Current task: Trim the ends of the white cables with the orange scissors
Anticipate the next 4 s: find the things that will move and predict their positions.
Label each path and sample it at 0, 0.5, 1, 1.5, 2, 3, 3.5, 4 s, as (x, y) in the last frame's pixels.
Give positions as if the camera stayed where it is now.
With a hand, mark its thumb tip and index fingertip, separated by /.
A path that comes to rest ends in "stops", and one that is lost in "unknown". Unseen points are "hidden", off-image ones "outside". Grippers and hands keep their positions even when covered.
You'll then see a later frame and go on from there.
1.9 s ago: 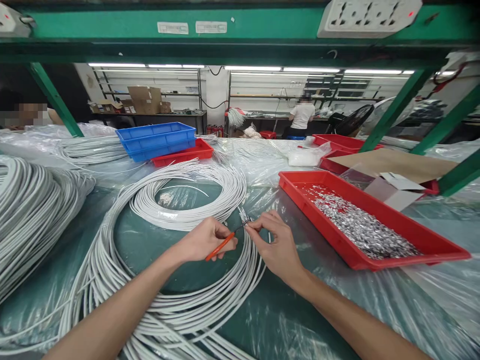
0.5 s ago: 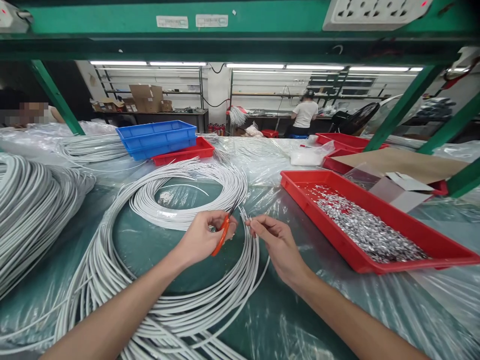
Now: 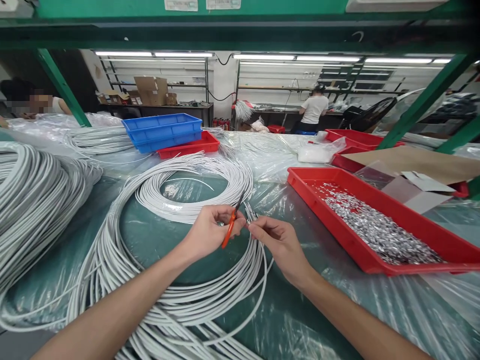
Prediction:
white cable: (263, 290) (263, 296) (260, 290) (260, 289) (260, 290) (257, 287) (254, 289) outside
left hand: (248, 224)/(244, 227) (253, 226)/(243, 229) (244, 226)/(241, 229) (251, 227)/(245, 232) (243, 231)/(241, 231) (225, 223)/(219, 227) (224, 222)/(217, 226) (227, 225)/(227, 229)
right hand: (249, 224)/(251, 237) (249, 225)/(251, 244) (249, 226)/(254, 240) (248, 228)/(253, 237) (247, 228)/(249, 238) (254, 216)/(250, 226) (263, 214)/(261, 215) outside

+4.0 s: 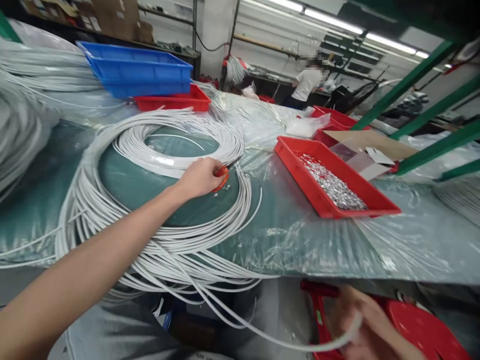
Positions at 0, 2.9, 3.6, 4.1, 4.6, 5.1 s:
orange-handled scissors: (223, 175) (233, 178) stops
left hand: (222, 180)/(221, 183) (233, 183)/(227, 185) (233, 183)/(224, 181) (229, 180)/(226, 184) (229, 185)/(223, 183) (229, 185)/(223, 182)
right hand: (340, 299)/(334, 312) (236, 186)/(233, 184) unknown

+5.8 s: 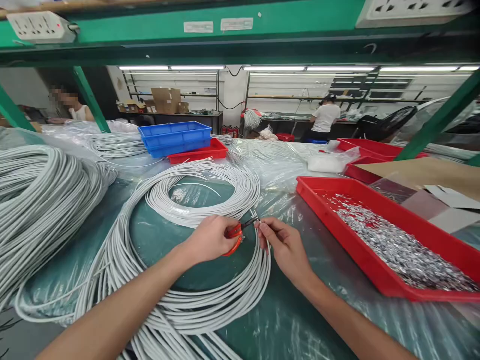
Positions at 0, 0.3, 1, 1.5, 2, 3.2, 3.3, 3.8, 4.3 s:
orange-handled scissors: (238, 234) (237, 239) (237, 238) (237, 244) (238, 242) (239, 240) (239, 240) (238, 245) (233, 224)
white cable: (268, 275) (269, 278) (271, 279) (272, 283) (272, 288) stops
left hand: (235, 238)/(228, 241) (235, 242)/(227, 244) (235, 241)/(229, 248) (231, 248)/(231, 256) (250, 246)/(227, 245) (254, 245)/(228, 245) (253, 243)/(229, 244) (256, 246)/(234, 257) (253, 229)/(245, 232)
right hand: (258, 222)/(256, 229) (258, 223)/(258, 234) (259, 224)/(258, 236) (260, 228)/(264, 238) (259, 229)/(260, 245) (259, 227)/(258, 240) (260, 227)/(256, 241) (259, 230)/(262, 242) (258, 228)/(258, 236)

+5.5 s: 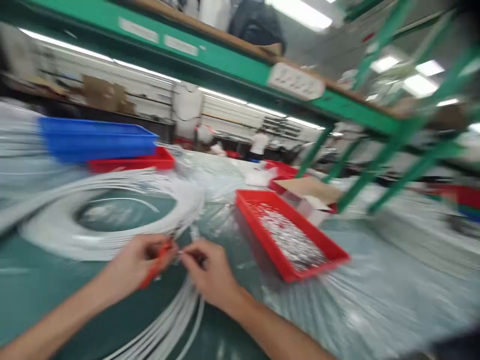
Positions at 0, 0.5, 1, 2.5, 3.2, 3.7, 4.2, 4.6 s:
orange-handled scissors: (163, 257) (211, 263) (195, 253) (188, 253) (188, 251) (185, 252) (189, 253) (191, 254)
white cable: (199, 320) (214, 320) (230, 321) (221, 311) (222, 325) (223, 316) (221, 328) (223, 339)
left hand: (183, 257)/(175, 263) (219, 262)/(210, 264) (209, 258)/(201, 262) (197, 260)/(192, 262) (198, 257)/(191, 261) (197, 252)/(191, 257) (206, 252)/(201, 260) (209, 262)/(202, 260)
right hand: (189, 255)/(186, 259) (218, 266)/(218, 265) (211, 256)/(209, 263) (233, 263)/(234, 226) unknown

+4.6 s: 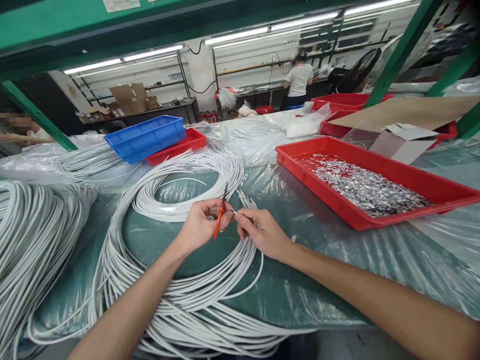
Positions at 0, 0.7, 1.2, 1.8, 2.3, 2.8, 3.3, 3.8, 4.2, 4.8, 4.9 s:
orange-handled scissors: (221, 213) (223, 216) (225, 221) (224, 222) (224, 224) (225, 221) (226, 225) (224, 217) (220, 212) stops
white cable: (261, 268) (261, 260) (260, 255) (260, 253) (262, 253) (261, 254) (260, 252) (259, 253) (260, 258) (258, 263) (258, 263)
left hand: (238, 216)/(232, 216) (234, 215)/(229, 222) (239, 223)/(220, 230) (237, 225)/(215, 232) (238, 226)/(219, 235) (236, 229)/(223, 232) (241, 226)/(220, 236) (239, 218)/(223, 226) (237, 213)/(233, 212) (236, 216)/(231, 225) (237, 216)/(232, 225)
right hand: (235, 214)/(240, 235) (239, 207)/(238, 223) (243, 202)/(240, 218) (242, 203)/(243, 214) (245, 204)/(246, 213) (242, 208)/(241, 219) (243, 208)/(245, 215) (241, 206)/(243, 213) (235, 211)/(243, 223) (235, 221)/(237, 235) (236, 222)/(238, 236)

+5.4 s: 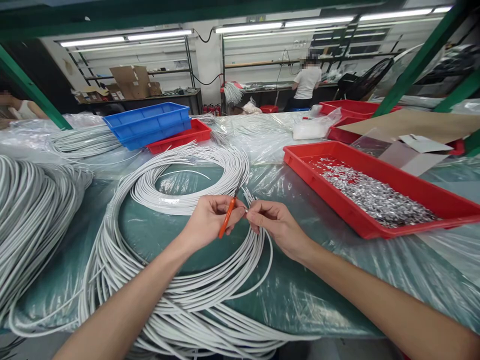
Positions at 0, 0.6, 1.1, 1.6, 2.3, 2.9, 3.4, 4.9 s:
left hand: (255, 213)/(245, 214) (252, 214)/(246, 214) (251, 211)/(243, 214) (252, 213)/(235, 228) (240, 219)/(240, 225) (252, 218)/(245, 221) (250, 212)/(243, 218) (244, 218)/(242, 214)
right hand: (246, 213)/(254, 225) (249, 213)/(256, 223) (247, 212)/(250, 225) (250, 224)/(251, 236) (251, 213)/(251, 228) (249, 217)/(254, 225) (249, 211)/(251, 221) (248, 212)/(247, 215)

